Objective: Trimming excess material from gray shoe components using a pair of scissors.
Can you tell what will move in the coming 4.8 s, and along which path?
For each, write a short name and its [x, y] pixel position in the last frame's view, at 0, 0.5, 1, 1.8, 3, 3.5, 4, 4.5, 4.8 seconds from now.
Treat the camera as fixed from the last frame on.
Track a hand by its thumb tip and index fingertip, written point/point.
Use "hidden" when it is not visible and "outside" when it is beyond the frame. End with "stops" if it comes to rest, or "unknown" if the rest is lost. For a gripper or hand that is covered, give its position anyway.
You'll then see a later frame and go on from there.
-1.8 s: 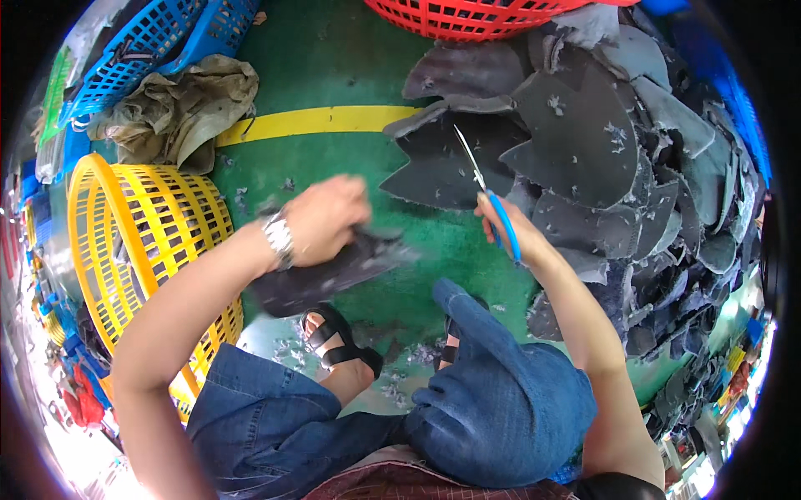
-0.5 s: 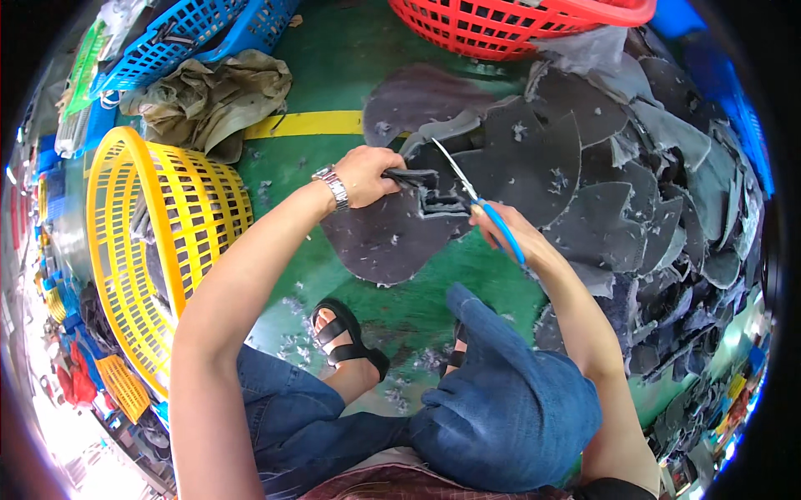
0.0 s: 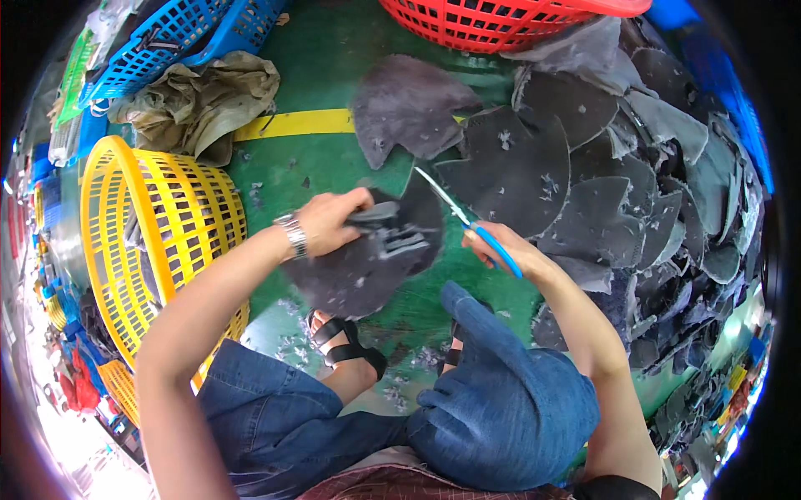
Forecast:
blue-handled scissors: [471, 226] [470, 186] [470, 192] [448, 195] [508, 220] [470, 247] [424, 244] [416, 242] [420, 250]
stack of gray shoe pieces: [369, 256] [393, 87] [390, 98] [353, 121] hidden hidden hidden hidden hidden
stack of gray shoe pieces: [507, 172] [507, 172] [507, 172] [507, 172] [507, 172] [446, 176] [356, 235] [368, 237] [363, 239]
left hand: [349, 233]/[362, 205] [419, 139]/[424, 110] [395, 139]/[405, 117] [373, 153]/[378, 140] [138, 273]/[128, 252] [440, 148]/[433, 118] [359, 209]/[349, 201] [367, 207]/[357, 201] [365, 214]/[355, 205]
right hand: [465, 231]/[472, 248] [470, 186]/[469, 216] [469, 190]/[461, 218] [451, 193]/[446, 224] [503, 224]/[505, 249] [463, 258]/[477, 265] [413, 254]/[428, 265] [404, 254]/[429, 256] [412, 265]/[434, 266]

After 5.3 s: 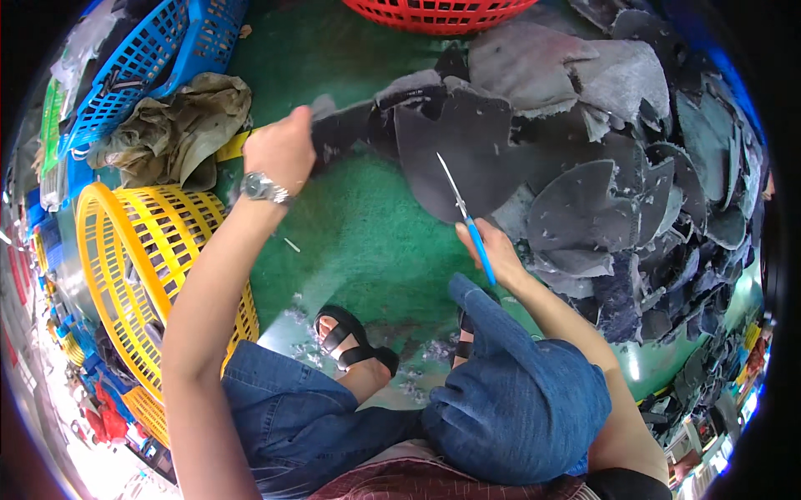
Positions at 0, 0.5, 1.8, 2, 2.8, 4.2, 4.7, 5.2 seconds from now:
blue-handled scissors: [468, 220] [479, 219] [459, 218] [453, 210] [514, 226] [500, 207] [498, 232] [536, 208]
stack of gray shoe pieces: [307, 147] [408, 178] [353, 120] [346, 129] [439, 196] [448, 84] [405, 129] [346, 164]
left hand: [302, 134]/[298, 131] [401, 131]/[408, 123] [373, 148]/[383, 123] [371, 152]/[380, 129] [433, 122]/[450, 122] [479, 119]/[480, 89] [417, 148]/[425, 118] [291, 157]/[280, 134]
right hand: [454, 231]/[472, 240] [471, 221]/[482, 232] [451, 226]/[456, 237] [443, 221]/[457, 232] [500, 210]/[504, 220] [494, 217]/[502, 225] [501, 236]/[476, 262] [523, 217]/[498, 233]

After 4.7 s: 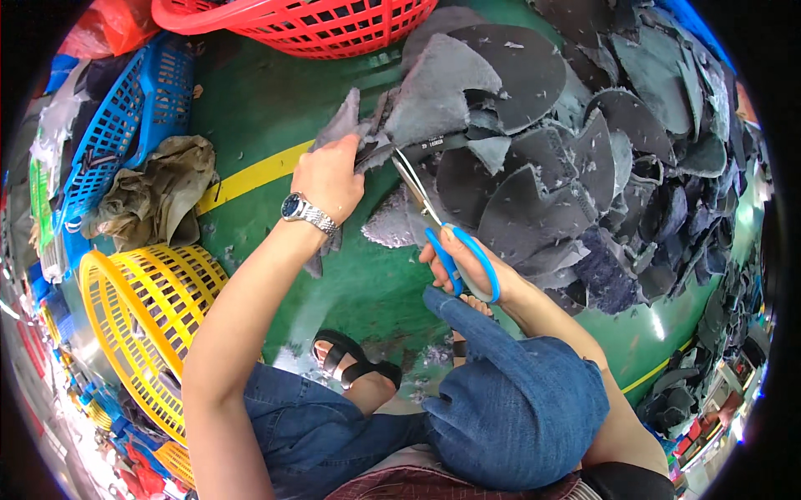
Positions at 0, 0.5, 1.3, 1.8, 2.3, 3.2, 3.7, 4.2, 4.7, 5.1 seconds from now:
blue-handled scissors: [441, 229] [478, 196] [559, 231] [587, 224] hidden hidden [426, 233] [393, 270] [387, 271] [387, 271]
stack of gray shoe pieces: [335, 156] [291, 197] hidden hidden hidden hidden hidden hidden hidden hidden
gray fleece-backed shoe piece: hidden hidden [417, 111] [297, 123] [169, 276] [375, 294] [343, 272] [332, 301] stops
left hand: [350, 171]/[353, 141] [242, 205]/[231, 187] [145, 327]/[136, 311] [326, 85]/[330, 81] [223, 249]/[220, 232] [386, 247]/[387, 226] [321, 236]/[325, 231] [320, 253]/[311, 251] [311, 264]/[310, 260] [314, 263]/[307, 263]
right hand: [441, 231]/[429, 262] [466, 208]/[450, 229] [535, 241]/[551, 237] [578, 245]/[592, 226] unknown

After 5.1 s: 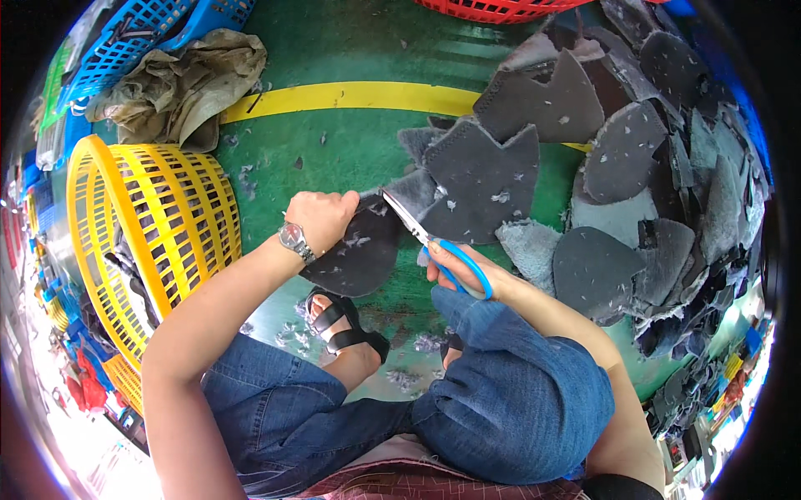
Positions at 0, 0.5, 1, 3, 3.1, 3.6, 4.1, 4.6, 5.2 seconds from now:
blue-handled scissors: [429, 244] [426, 240] [424, 229] [482, 71] [478, 72] [445, 195] [412, 226] [422, 251] [396, 268]
gray fleece-backed shoe piece: [355, 250] [348, 260] [344, 260] [234, 182] [219, 207] hidden hidden hidden hidden
stack of gray shoe pieces: [482, 181] [482, 181] [482, 181] [482, 181] [482, 181] [404, 221] [368, 232] [328, 270] [295, 291]
left hand: [348, 210]/[340, 207] [358, 204]/[346, 204] [348, 210]/[336, 209] [266, 225]/[265, 223] [260, 238]/[261, 236] [380, 178]/[376, 168] [348, 218]/[347, 206] [306, 253]/[309, 241] [287, 278]/[298, 258]
right hand: [429, 245]/[429, 272] [430, 234]/[426, 263] [429, 226]/[425, 261] [513, 86]/[503, 65] [510, 96]/[503, 71] [438, 211]/[471, 205] [405, 245]/[434, 235] [418, 271]/[437, 265] [397, 288]/[419, 281]

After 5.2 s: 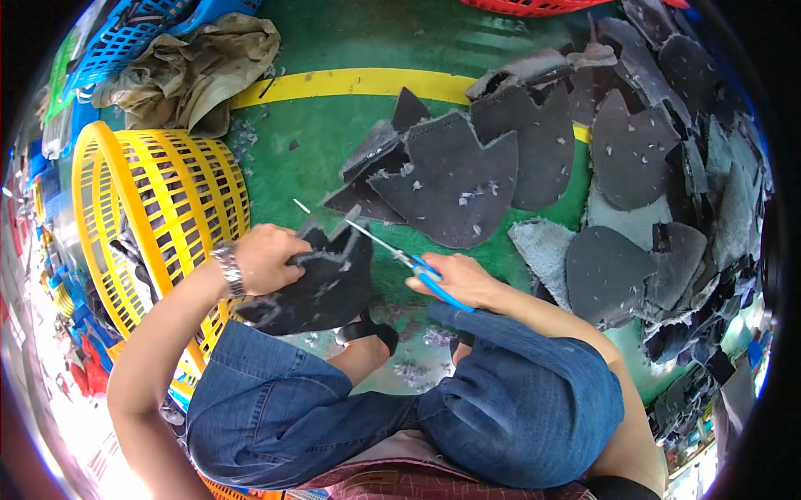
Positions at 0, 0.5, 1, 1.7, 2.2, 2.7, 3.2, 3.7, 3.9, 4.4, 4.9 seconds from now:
blue-handled scissors: [409, 261] [441, 189] [422, 183] [448, 196] [483, 145] [458, 176] [447, 176] [476, 175] [488, 191] [494, 196] [497, 244]
stack of gray shoe pieces: [313, 285] [277, 60] [340, 98] [310, 125] [409, 166] [376, 202] [378, 210] [175, 160] [43, 219] hidden hidden
stack of gray shoe pieces: [528, 144] [528, 144] [528, 144] [528, 144] [528, 144] [528, 144] [528, 144] [528, 144] [528, 144] [528, 144] [466, 195]
left hand: [297, 269]/[309, 249] [274, 117]/[286, 83] [365, 143]/[363, 121] [272, 126]/[272, 117] [408, 116]/[419, 102] [372, 161]/[375, 142] [379, 172]/[381, 156] [147, 177]/[154, 165] [32, 254]/[27, 246] [113, 172]/[109, 155] [461, 154]/[439, 138]
right hand: [410, 281]/[431, 274] [442, 189]/[438, 228] [421, 184]/[418, 221] [438, 202]/[443, 230] [479, 146]/[483, 178] [452, 179]/[456, 205] [455, 175]/[450, 209] [485, 175]/[463, 204] [497, 191]/[475, 215] [489, 195]/[486, 221] [490, 256]/[493, 265]

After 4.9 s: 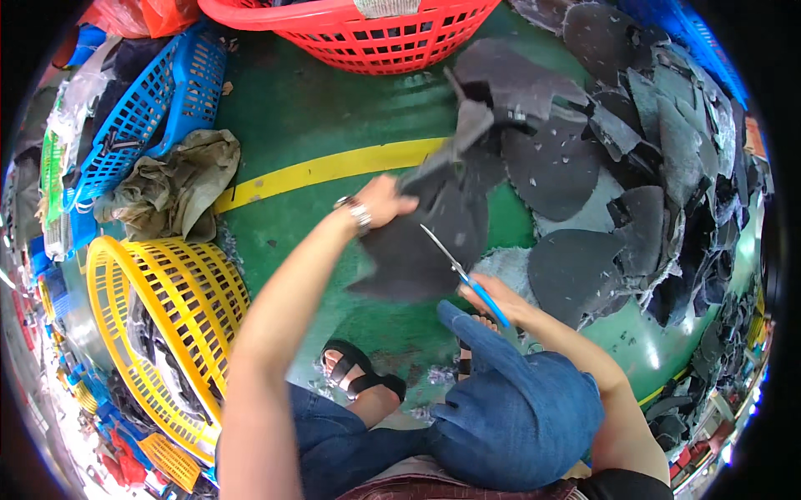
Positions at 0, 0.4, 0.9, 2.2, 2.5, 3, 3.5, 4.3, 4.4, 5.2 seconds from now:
blue-handled scissors: [464, 276] [411, 305] [388, 288] [418, 280] [479, 283] [475, 258] [468, 259] [464, 260] [464, 259] [501, 283]
stack of gray shoe pieces: [419, 244] [349, 304] [338, 308] [368, 306] [383, 345] [410, 275] [406, 279] [407, 283] [410, 283] [311, 267]
left hand: [409, 207]/[390, 198] [336, 278]/[324, 270] [340, 280]/[327, 269] [357, 276]/[356, 264] [376, 333]/[388, 311] [408, 235]/[403, 228] [407, 240]/[401, 237] [410, 244]/[403, 242] [411, 245]/[403, 243] [304, 238]/[297, 231]
right hand: [458, 290]/[468, 296] [409, 320]/[429, 319] [387, 294]/[399, 316] [411, 291]/[429, 305] [467, 294]/[476, 305] [475, 265]/[472, 285] [475, 252]/[467, 294] [468, 256]/[463, 293] [464, 262]/[462, 294] [487, 293]/[498, 297]

